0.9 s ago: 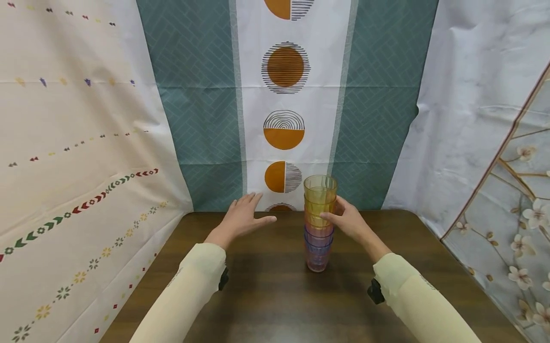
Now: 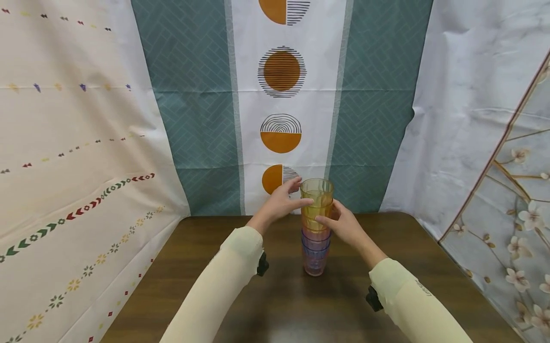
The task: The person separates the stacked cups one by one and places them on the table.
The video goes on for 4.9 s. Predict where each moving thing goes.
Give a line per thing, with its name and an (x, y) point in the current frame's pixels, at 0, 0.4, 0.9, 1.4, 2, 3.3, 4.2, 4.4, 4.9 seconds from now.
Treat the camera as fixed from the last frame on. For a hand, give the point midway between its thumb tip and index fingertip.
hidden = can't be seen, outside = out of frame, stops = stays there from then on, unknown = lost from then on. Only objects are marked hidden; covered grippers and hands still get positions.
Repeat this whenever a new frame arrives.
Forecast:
yellow translucent cup: (316, 195) (317, 196) (289, 166) (263, 186) (260, 214) (260, 240) stops
left hand: (305, 188) (311, 188) (279, 156) (255, 177) (252, 206) (254, 233) (250, 219) (253, 212) (274, 198)

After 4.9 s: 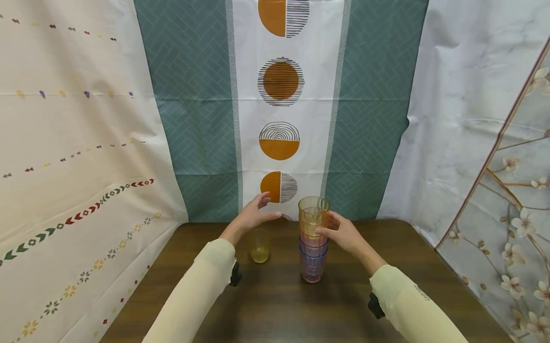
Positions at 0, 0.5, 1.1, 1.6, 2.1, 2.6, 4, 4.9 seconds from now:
yellow translucent cup: (313, 215) (313, 215) (313, 215) (313, 215) (312, 214) (293, 182) (230, 227) (231, 244)
left hand: (272, 203) (294, 204) (307, 207) (307, 207) (305, 203) (283, 171) (220, 219) (223, 239)

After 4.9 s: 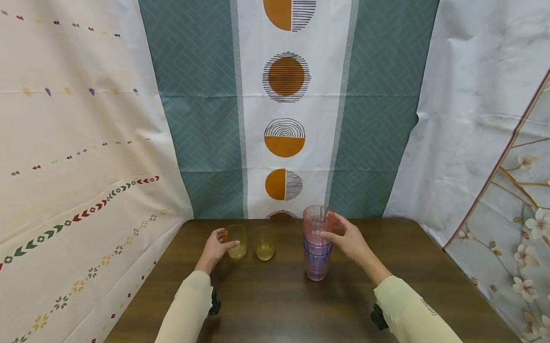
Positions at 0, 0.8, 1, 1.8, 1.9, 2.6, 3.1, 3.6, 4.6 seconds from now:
left hand: (228, 236) (228, 240) (226, 234) (246, 200) (250, 199) (272, 200) (292, 208) (306, 216) (312, 217)

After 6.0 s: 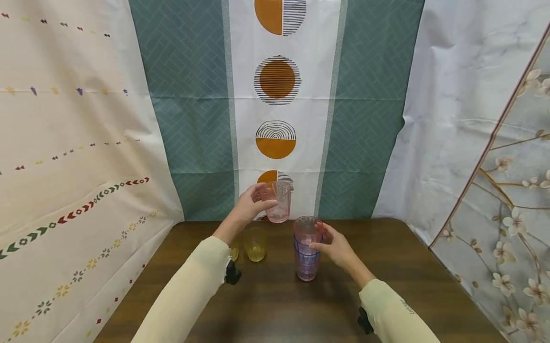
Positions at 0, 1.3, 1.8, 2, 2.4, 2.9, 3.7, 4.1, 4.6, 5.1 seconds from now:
pink translucent cup: (277, 202) (252, 266) stops
left hand: (269, 192) (248, 258) (247, 263) (247, 263) (247, 261) (245, 241) (290, 225) (303, 230) stops

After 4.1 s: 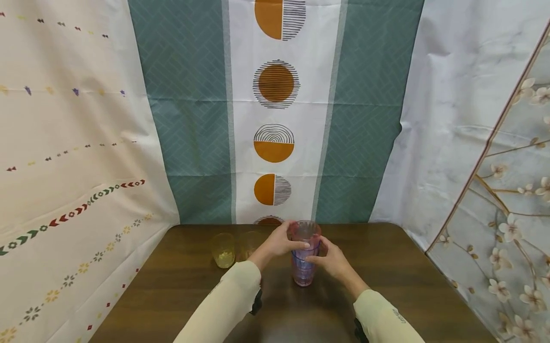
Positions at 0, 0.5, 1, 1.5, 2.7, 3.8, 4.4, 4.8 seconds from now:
pink translucent cup: (305, 237) (306, 237) (306, 236) (302, 220) (218, 226) (214, 266) (216, 270) (215, 273)
left hand: (301, 234) (302, 233) (301, 230) (295, 212) (208, 217) (207, 259) (209, 265) (208, 266)

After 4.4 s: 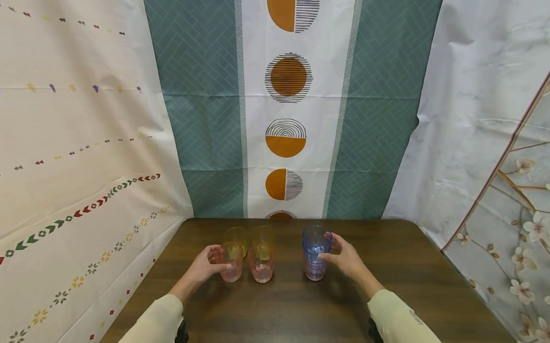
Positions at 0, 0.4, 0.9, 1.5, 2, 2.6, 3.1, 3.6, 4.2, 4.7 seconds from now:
left hand: (222, 258) (222, 259) (223, 260) (220, 258) (219, 241) (236, 220) (262, 212) (292, 221) (311, 237) (313, 239)

